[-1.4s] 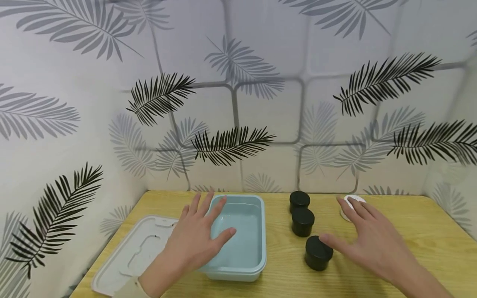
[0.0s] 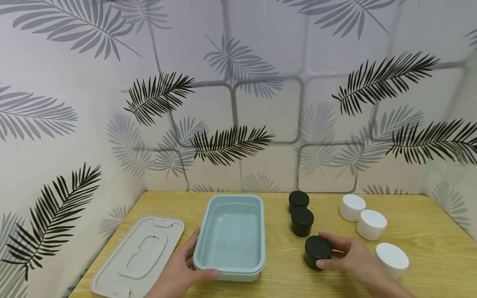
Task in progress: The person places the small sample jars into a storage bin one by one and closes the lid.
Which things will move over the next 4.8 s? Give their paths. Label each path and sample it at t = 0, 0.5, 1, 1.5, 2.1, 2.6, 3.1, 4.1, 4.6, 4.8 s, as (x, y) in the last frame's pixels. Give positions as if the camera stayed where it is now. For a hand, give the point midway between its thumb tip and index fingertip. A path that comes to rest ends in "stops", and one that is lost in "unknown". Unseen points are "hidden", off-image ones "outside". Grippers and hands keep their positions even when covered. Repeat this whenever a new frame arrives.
small black jar: (317, 252) (316, 253) (315, 252) (292, 224) (239, 205) (229, 209) (225, 215) (226, 218) stops
right hand: (313, 237) (310, 237) (310, 237) (288, 211) (240, 195) (229, 198) (225, 205) (227, 209) (230, 206) (237, 197)

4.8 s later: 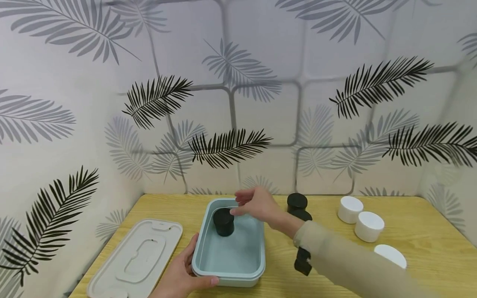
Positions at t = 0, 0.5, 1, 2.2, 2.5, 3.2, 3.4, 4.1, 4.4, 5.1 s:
small white jar: (391, 257) (391, 257) (391, 257) (387, 262) (385, 260) (321, 229) (298, 223) (236, 221) (224, 230) (218, 236)
right hand: (235, 199) (319, 205) (381, 241) (378, 246) (377, 244) (316, 216) (295, 211) (238, 211) (226, 218) (221, 227)

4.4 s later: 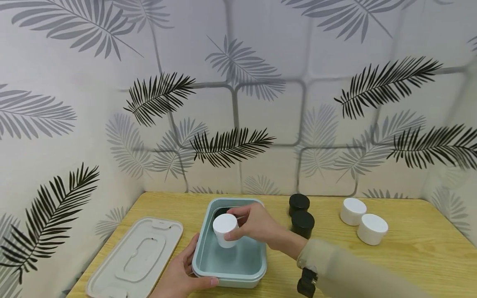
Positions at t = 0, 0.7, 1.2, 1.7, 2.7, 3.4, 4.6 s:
small white jar: (226, 230) (219, 237) stops
right hand: (228, 218) (222, 227) (222, 229) (224, 229) (265, 207) (367, 210) (368, 219)

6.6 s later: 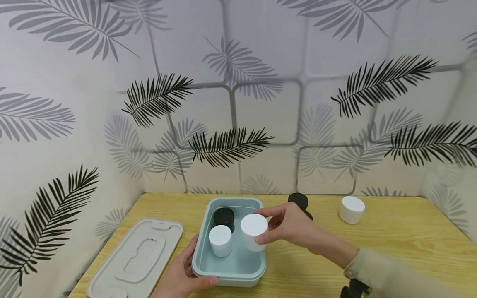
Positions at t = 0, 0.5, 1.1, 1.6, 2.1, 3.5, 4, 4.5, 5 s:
small white jar: (254, 232) (226, 249) (217, 253) (215, 255) (215, 260) stops
small black jar: (308, 217) (308, 217) (308, 217) (308, 217) (308, 217) (308, 217) (301, 224) (304, 225) (308, 226)
right hand: (255, 220) (227, 237) (221, 243) (218, 246) (223, 248) (303, 212) stops

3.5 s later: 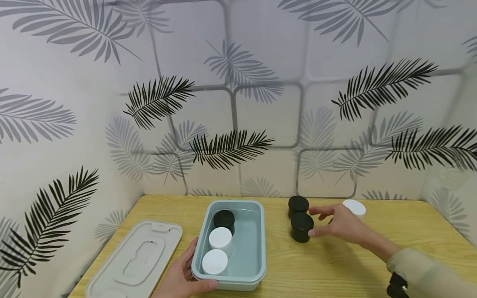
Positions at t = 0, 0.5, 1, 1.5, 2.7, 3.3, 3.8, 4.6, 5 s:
small black jar: (302, 228) (301, 227) (304, 228) (308, 228) (306, 230) (284, 213) (259, 209) (245, 211) (245, 216)
right hand: (303, 215) (300, 216) (301, 216) (304, 216) (303, 217) (283, 202) (260, 198) (247, 202) (245, 206)

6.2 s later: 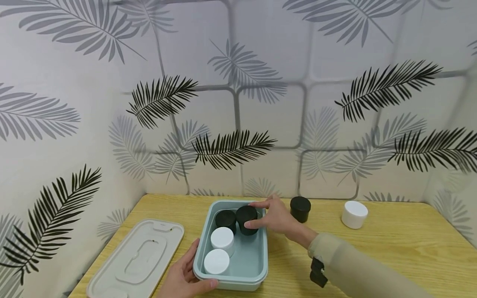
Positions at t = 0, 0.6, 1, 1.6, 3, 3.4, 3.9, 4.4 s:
small white jar: (355, 214) (355, 214) (355, 214) (355, 214) (354, 215) (353, 215) (353, 217) (341, 217)
right hand: (248, 210) (248, 209) (249, 213) (254, 208) (347, 204) (348, 205) (347, 206) (335, 205)

